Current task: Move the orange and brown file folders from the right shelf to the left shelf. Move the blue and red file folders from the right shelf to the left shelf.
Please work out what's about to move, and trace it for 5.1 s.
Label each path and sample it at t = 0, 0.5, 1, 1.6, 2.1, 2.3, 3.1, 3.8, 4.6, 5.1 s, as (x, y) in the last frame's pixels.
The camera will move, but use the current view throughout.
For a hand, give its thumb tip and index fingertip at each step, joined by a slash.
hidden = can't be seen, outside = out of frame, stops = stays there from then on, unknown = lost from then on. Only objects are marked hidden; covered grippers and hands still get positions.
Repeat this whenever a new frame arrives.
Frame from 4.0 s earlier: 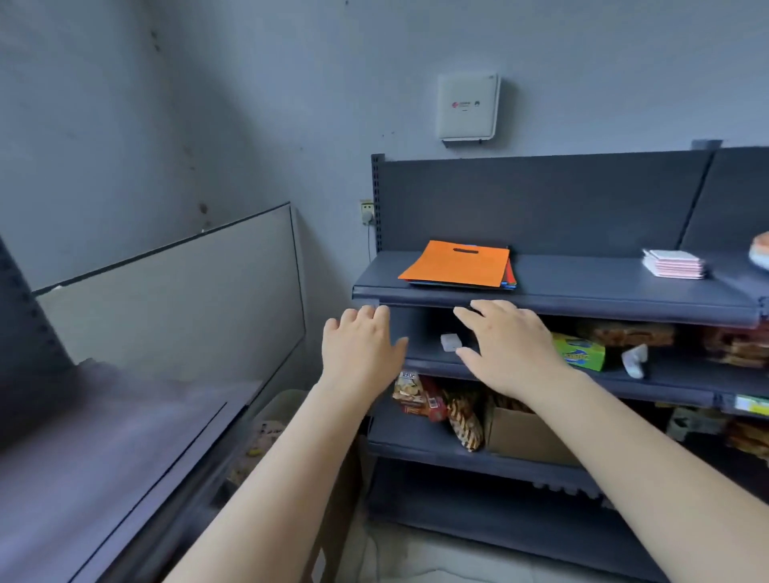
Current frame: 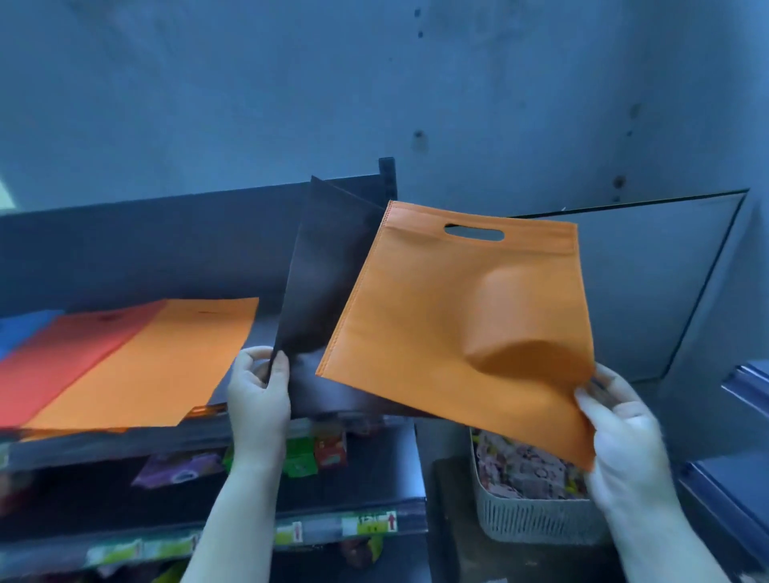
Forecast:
orange fabric folder bag: hidden hidden (234, 324) (203, 356) (183, 358) stops

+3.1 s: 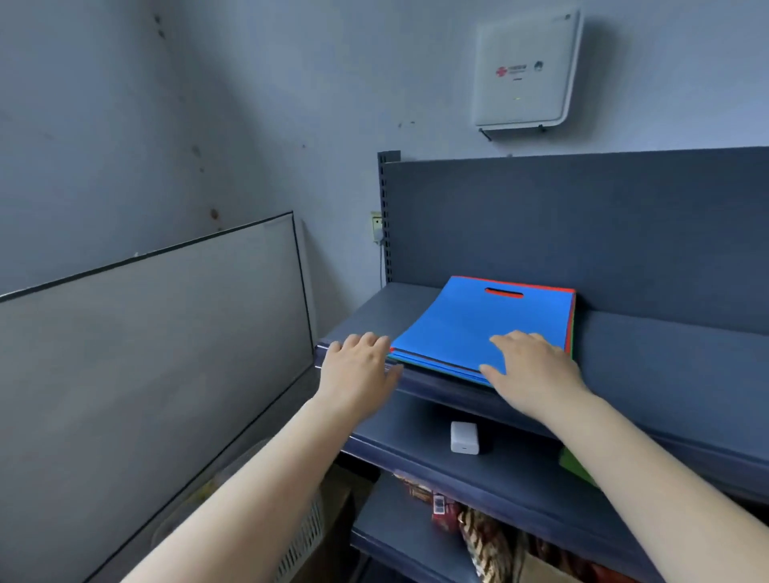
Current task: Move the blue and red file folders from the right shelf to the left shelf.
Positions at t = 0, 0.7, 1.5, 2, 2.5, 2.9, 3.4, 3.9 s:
blue fabric folder bag: (487, 322) (513, 337) (546, 336) (508, 318) (346, 362) (101, 452) outside hidden
red fabric folder bag: hidden hidden (439, 329) (395, 312) (180, 382) outside hidden hidden
left hand: (400, 357)/(389, 336) (461, 346)/(458, 334) (424, 334)/(411, 322) (370, 315)/(373, 312) (144, 462)/(148, 449) outside unknown
right hand: (478, 358)/(492, 335) (546, 366)/(574, 372) (622, 363)/(604, 343) (589, 359)/(579, 332) (451, 408)/(437, 389) (262, 485)/(229, 471) outside unknown

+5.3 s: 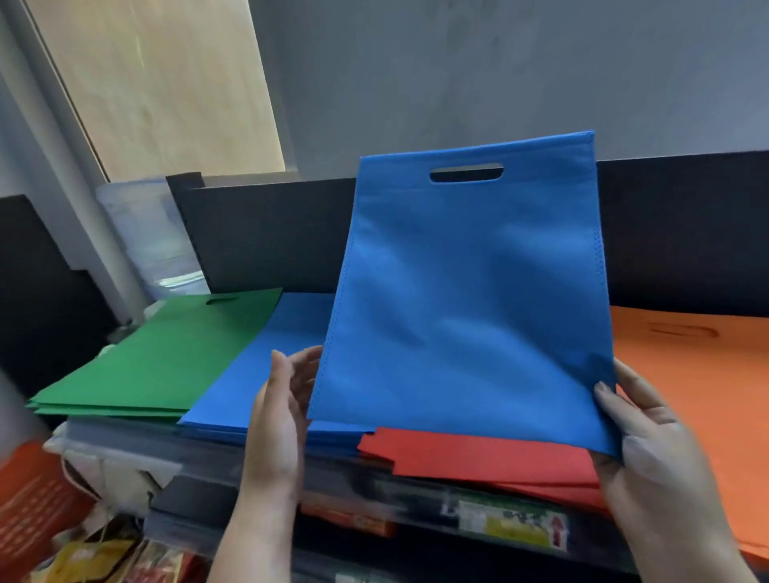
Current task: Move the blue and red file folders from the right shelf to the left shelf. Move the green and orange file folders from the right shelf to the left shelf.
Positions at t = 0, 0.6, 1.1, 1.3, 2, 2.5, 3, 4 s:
blue fabric folder bag: (469, 295) (326, 331) (337, 349) stops
left hand: (280, 351)/(332, 347) (225, 366)/(225, 352) (262, 369)/(256, 348) (331, 348)/(327, 317) outside unknown
right hand: (589, 383)/(583, 354) (390, 378)/(387, 350) (391, 384)/(405, 357) (437, 374)/(456, 338) outside unknown

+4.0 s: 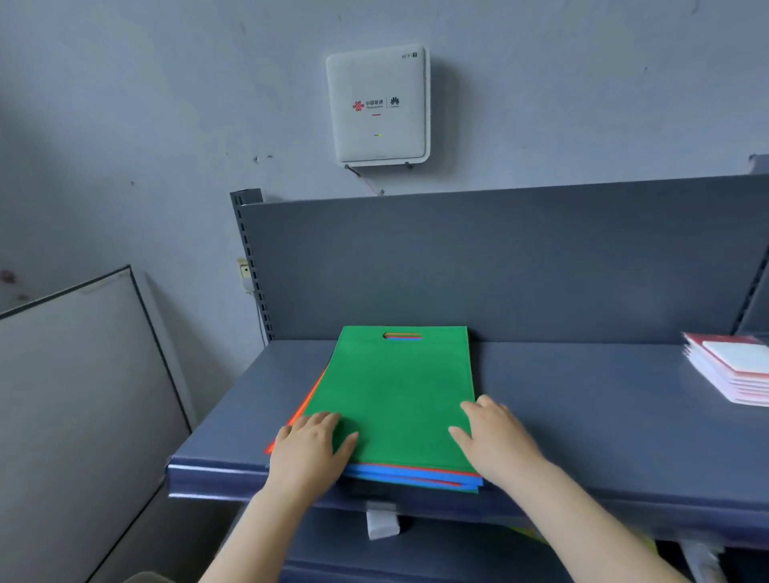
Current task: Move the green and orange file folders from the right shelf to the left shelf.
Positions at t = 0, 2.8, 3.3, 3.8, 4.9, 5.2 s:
green fabric folder bag: (396, 394) outside hidden hidden hidden hidden
right hand: (448, 420)/(461, 404) (267, 571)/(243, 554) unknown

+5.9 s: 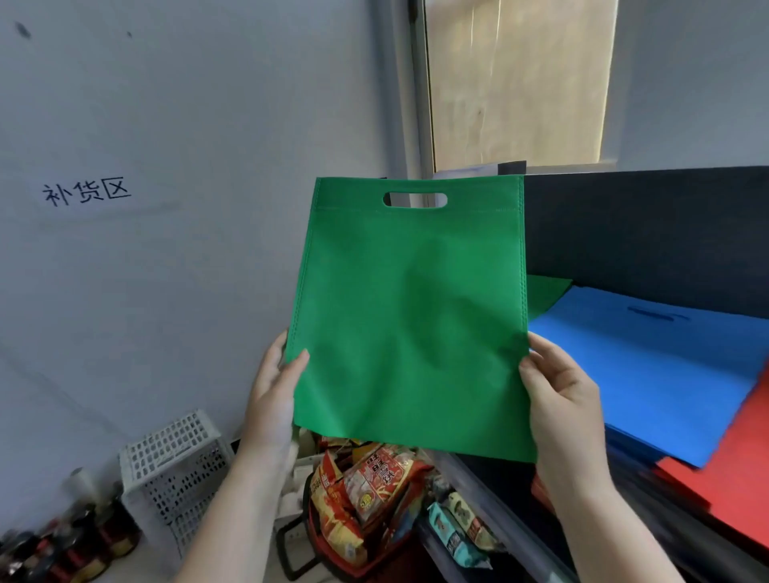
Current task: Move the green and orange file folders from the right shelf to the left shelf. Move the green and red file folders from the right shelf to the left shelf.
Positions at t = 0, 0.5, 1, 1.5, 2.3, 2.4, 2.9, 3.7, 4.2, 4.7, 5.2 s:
green fabric folder bag: (411, 315) (433, 276) (476, 293) (506, 307) stops
left hand: (302, 351)/(305, 325) (352, 280)/(356, 261) (407, 284)/(414, 274) (422, 286)/(426, 276) outside outside unknown
right hand: (521, 357)/(513, 330) (482, 304)/(485, 283) (499, 308)/(516, 297) (514, 316)/(534, 309) unknown

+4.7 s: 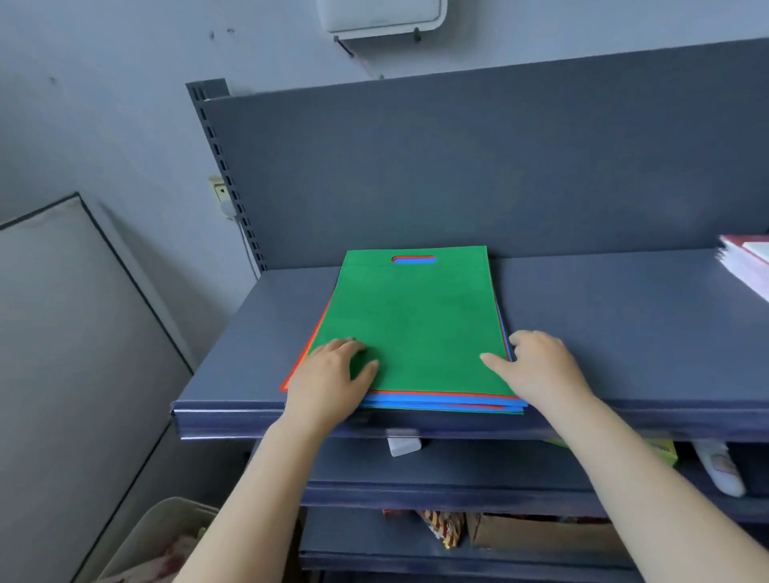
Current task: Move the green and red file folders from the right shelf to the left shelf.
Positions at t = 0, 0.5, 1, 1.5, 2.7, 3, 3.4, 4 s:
green fabric folder bag: (415, 320) (439, 317) (457, 315) (411, 334) hidden hidden hidden hidden
red fabric folder bag: hidden (333, 315) (334, 333) (268, 342) hidden hidden hidden hidden
left hand: (372, 356)/(362, 339) (376, 349)/(369, 332) (315, 349)/(291, 329) (242, 382)/(241, 373) unknown
right hand: (482, 352)/(513, 363) (519, 337)/(535, 345) (554, 324)/(543, 310) (522, 348)/(514, 322) unknown

